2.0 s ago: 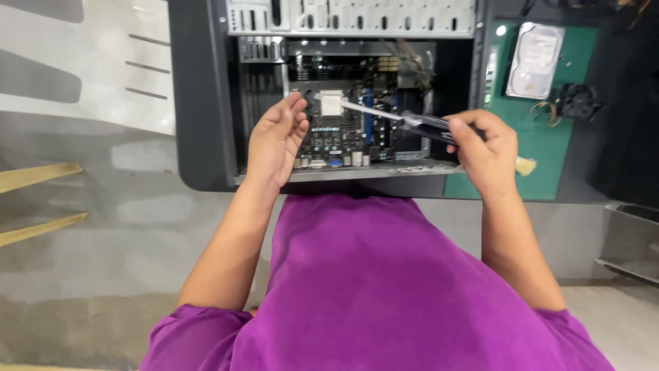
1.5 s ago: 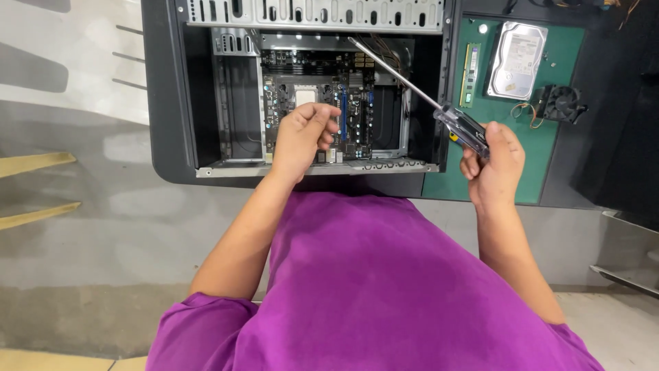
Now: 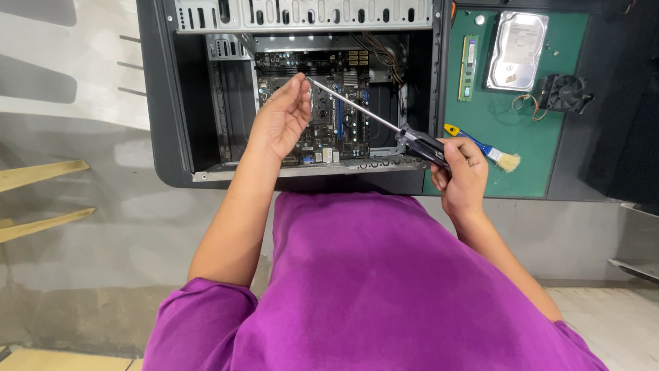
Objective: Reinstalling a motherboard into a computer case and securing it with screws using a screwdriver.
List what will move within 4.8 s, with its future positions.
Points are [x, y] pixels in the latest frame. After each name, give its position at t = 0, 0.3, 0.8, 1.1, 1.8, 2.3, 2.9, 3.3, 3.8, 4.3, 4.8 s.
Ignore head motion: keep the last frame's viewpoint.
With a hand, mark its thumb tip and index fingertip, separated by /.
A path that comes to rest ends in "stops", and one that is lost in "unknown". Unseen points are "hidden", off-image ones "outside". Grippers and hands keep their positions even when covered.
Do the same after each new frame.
screwdriver with dark translucent handle: [396, 130] [389, 133] [386, 133] [384, 131] [422, 78] [421, 71] [415, 67] [409, 65] [395, 59] [383, 62] [384, 70]
small metal screw: [308, 78] [300, 87] [297, 86] [299, 83] [334, 64] hidden hidden hidden hidden hidden hidden
left hand: [296, 82]/[302, 77] [291, 81]/[299, 77] [291, 79]/[299, 76] [294, 80]/[301, 73] [336, 113]/[329, 86] [373, 176]/[348, 182] [339, 92]/[326, 58] [340, 86]/[326, 56] [338, 84]/[330, 49] stops
right hand: [449, 143]/[438, 142] [442, 146]/[433, 144] [436, 147]/[428, 143] [430, 150]/[427, 145] [471, 79]/[468, 71] [444, 57]/[450, 58] [438, 53]/[443, 56] [429, 54]/[437, 54] [406, 58]/[421, 40] [379, 50]/[404, 36] [387, 53]/[417, 51]

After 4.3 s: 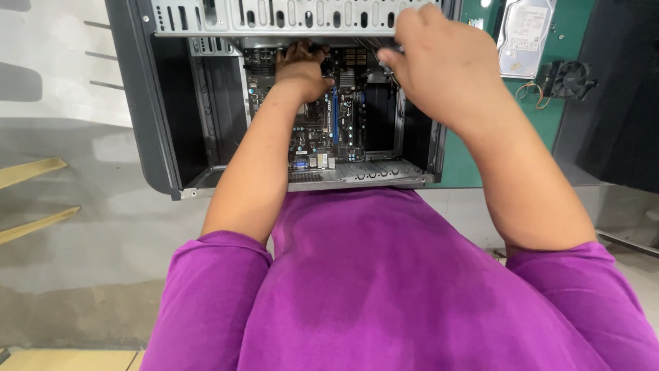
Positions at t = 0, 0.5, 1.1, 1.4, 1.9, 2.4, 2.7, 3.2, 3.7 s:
left hand: [333, 82]/[324, 48] [334, 82]/[328, 48] [316, 79]/[328, 46] [304, 82]/[330, 46] [307, 81]/[328, 45] stops
right hand: [384, 55]/[412, 40] [393, 58]/[425, 56] [411, 81]/[380, 51] [408, 82]/[404, 65] [405, 72]/[414, 52] [400, 72]/[395, 65] [399, 64]/[407, 48] [394, 70]/[392, 59] [412, 71]/[421, 42]

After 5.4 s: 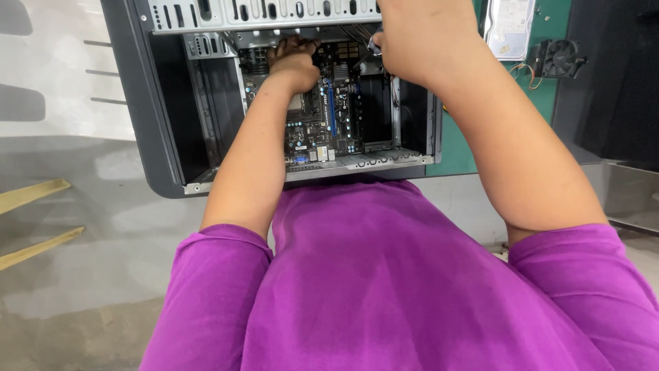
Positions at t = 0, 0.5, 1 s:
screwdriver with dark translucent handle: hidden [396, 47] [471, 50]
left hand: [306, 74]/[320, 41] [311, 74]/[320, 39] [333, 69]/[309, 36]

